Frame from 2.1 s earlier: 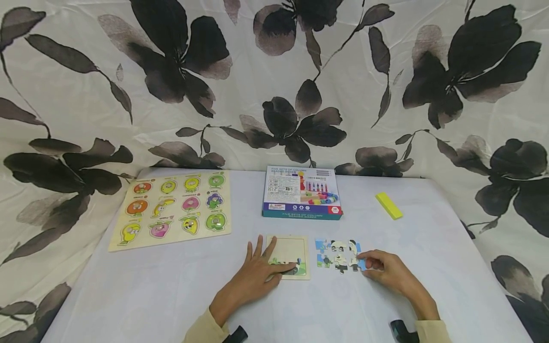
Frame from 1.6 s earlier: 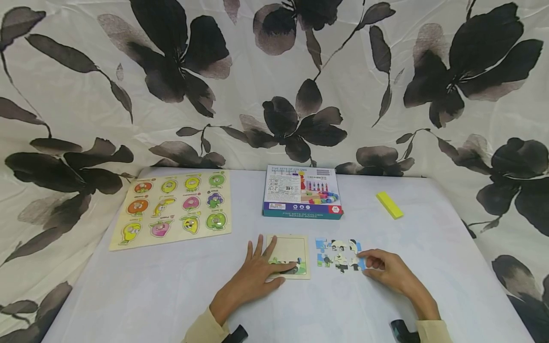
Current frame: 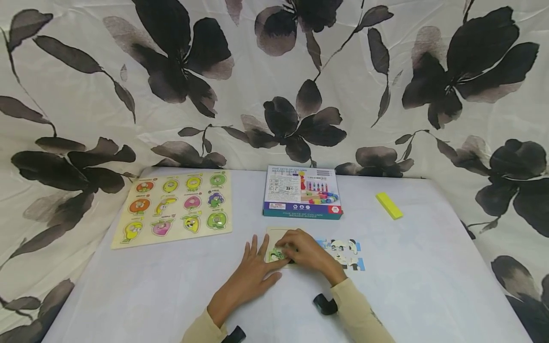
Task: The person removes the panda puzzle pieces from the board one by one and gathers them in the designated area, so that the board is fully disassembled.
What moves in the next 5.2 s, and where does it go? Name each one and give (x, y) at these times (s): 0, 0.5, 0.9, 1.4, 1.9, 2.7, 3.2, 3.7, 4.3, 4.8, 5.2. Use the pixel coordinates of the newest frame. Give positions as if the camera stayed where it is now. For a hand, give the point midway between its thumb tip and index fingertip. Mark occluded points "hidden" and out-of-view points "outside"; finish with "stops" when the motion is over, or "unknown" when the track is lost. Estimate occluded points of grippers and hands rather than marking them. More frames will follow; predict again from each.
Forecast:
light green corner puzzle piece: (274, 254) (275, 255) (275, 255) (275, 254) (274, 254) (273, 254) (274, 253) (280, 251) (309, 254) (325, 259) (326, 268)
right hand: (272, 246) (274, 247) (273, 247) (273, 247) (269, 250) (268, 249) (268, 248) (276, 244) (303, 249) (320, 254) (320, 262)

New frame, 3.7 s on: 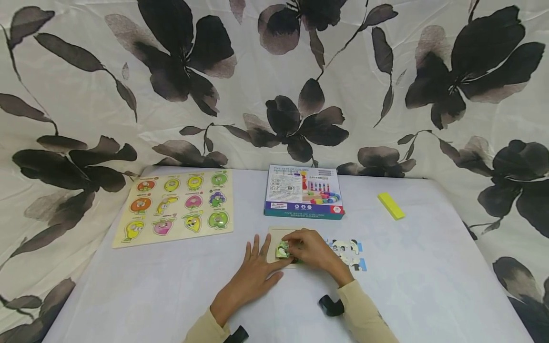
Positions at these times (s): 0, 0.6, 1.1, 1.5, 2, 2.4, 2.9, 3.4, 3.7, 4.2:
light green corner puzzle piece: (282, 251) (311, 254) (327, 259) (328, 268) (327, 277) stops
right hand: (277, 244) (305, 249) (321, 255) (322, 262) (321, 270) (320, 270) (321, 270) (318, 261) (304, 253) (282, 249)

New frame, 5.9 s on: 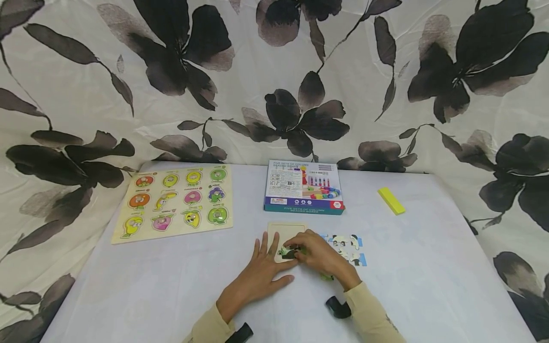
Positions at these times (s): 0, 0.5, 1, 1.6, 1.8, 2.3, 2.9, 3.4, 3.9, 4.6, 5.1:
black and white panda body puzzle piece: (288, 253) (288, 254) (288, 254) (287, 254) (286, 253) (287, 249) (308, 245) (336, 253) (344, 269) stops
right hand: (282, 249) (282, 250) (281, 250) (280, 250) (280, 249) (283, 246) (304, 241) (331, 249) (341, 265) stops

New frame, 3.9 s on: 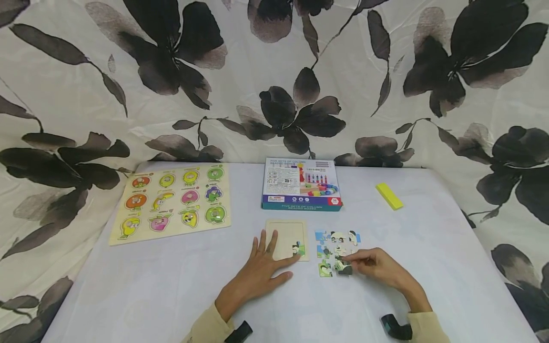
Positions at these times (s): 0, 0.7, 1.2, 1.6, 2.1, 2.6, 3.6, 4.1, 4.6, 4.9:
right hand: (339, 262) (337, 264) (341, 265) (339, 268) (337, 272) (337, 273) (291, 247) stops

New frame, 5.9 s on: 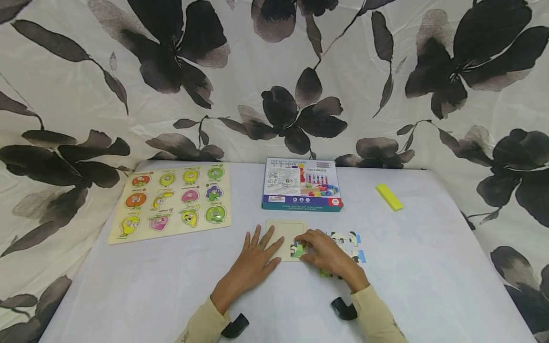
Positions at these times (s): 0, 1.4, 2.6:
green corner puzzle piece with panda paw: (298, 250) (340, 250) (362, 274)
right hand: (289, 248) (332, 248) (355, 272)

